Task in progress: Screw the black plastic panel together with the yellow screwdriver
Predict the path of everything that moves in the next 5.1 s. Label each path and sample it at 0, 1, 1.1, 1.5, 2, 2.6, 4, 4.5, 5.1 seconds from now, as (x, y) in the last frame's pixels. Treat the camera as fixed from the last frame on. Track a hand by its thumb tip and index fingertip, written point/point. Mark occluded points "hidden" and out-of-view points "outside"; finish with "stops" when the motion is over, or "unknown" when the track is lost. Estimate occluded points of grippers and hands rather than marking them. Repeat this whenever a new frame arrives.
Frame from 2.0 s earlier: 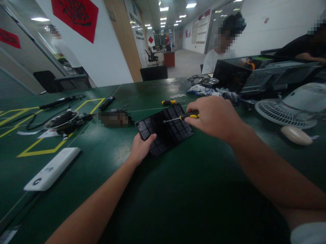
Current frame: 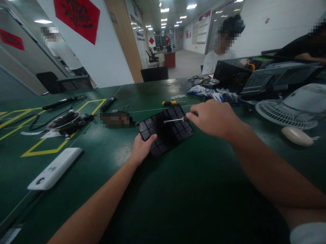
long yellow and black screwdriver: (187, 118) (191, 112) (190, 112) (188, 116) (187, 115) (186, 116) (197, 115) (197, 107) (195, 111)
right hand: (188, 113)/(195, 120) (192, 114)/(193, 111) (191, 115)/(192, 111) (189, 118)/(188, 114) (189, 118)/(186, 113) (188, 117)/(186, 114) (201, 119)/(203, 116) (201, 109)/(199, 107) (199, 113)/(194, 110)

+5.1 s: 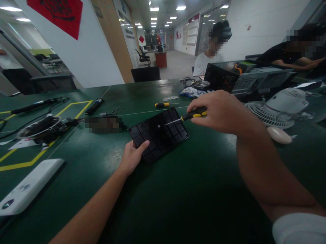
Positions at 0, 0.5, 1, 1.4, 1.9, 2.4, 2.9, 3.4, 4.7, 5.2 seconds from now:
long yellow and black screwdriver: (190, 116) (183, 119) (181, 120) (180, 122) (183, 126) (183, 119) (181, 120) (181, 121) stops
right hand: (194, 117)/(188, 115) (188, 119)/(182, 116) (185, 120)/(180, 119) (184, 123)/(181, 119) (184, 129)/(187, 125) (190, 121)/(184, 116) (188, 120)/(182, 117) (188, 122)/(183, 118) (184, 123)/(182, 121) (185, 123)/(185, 123)

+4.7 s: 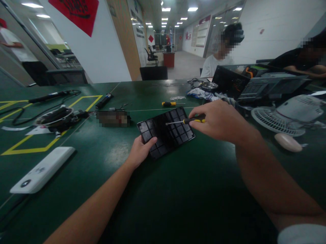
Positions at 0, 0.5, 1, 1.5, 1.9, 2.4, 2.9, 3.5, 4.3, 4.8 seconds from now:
long yellow and black screwdriver: (190, 121) (190, 121) (191, 123) (193, 116) (190, 117) (190, 118) (192, 125) (194, 115) (190, 119) (190, 121)
right hand: (193, 121)/(190, 120) (193, 121)/(193, 122) (193, 125)/(197, 123) (200, 118)/(194, 114) (196, 119)/(190, 115) (196, 119)/(191, 117) (194, 122)/(198, 125) (201, 117)/(199, 114) (197, 120)/(192, 116) (195, 122)/(196, 120)

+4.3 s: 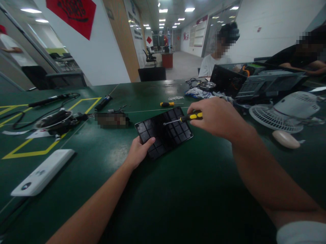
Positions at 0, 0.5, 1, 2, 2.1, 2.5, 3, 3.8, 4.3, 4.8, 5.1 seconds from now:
right hand: (193, 119)/(189, 115) (191, 121)/(193, 119) (188, 120)/(198, 125) (194, 118)/(190, 115) (195, 119)/(190, 116) (193, 120)/(192, 117) (191, 121)/(199, 125) (194, 118)/(189, 115) (193, 118)/(189, 115) (192, 120)/(191, 118) (191, 119)/(193, 119)

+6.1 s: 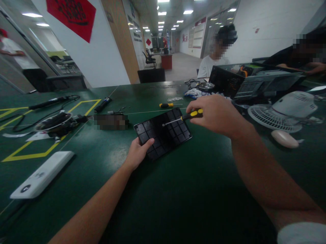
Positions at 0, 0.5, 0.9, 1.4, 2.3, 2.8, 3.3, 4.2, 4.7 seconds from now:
right hand: (193, 118)/(188, 115) (192, 118)/(186, 115) (191, 117)/(185, 115) (191, 118)/(185, 115) (188, 123)/(188, 116) (191, 117)/(187, 113) (189, 118)/(184, 115) (188, 119)/(191, 118) (195, 121)/(191, 115)

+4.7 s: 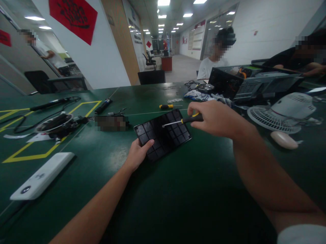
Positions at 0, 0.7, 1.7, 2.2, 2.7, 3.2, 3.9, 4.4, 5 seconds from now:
right hand: (195, 122)/(191, 117) (192, 120)/(187, 116) (190, 123)/(188, 121) (190, 123)/(189, 122) (189, 123)/(189, 123) (185, 123)/(190, 123) (191, 121)/(188, 117) (190, 121)/(185, 117) (186, 121)/(191, 122)

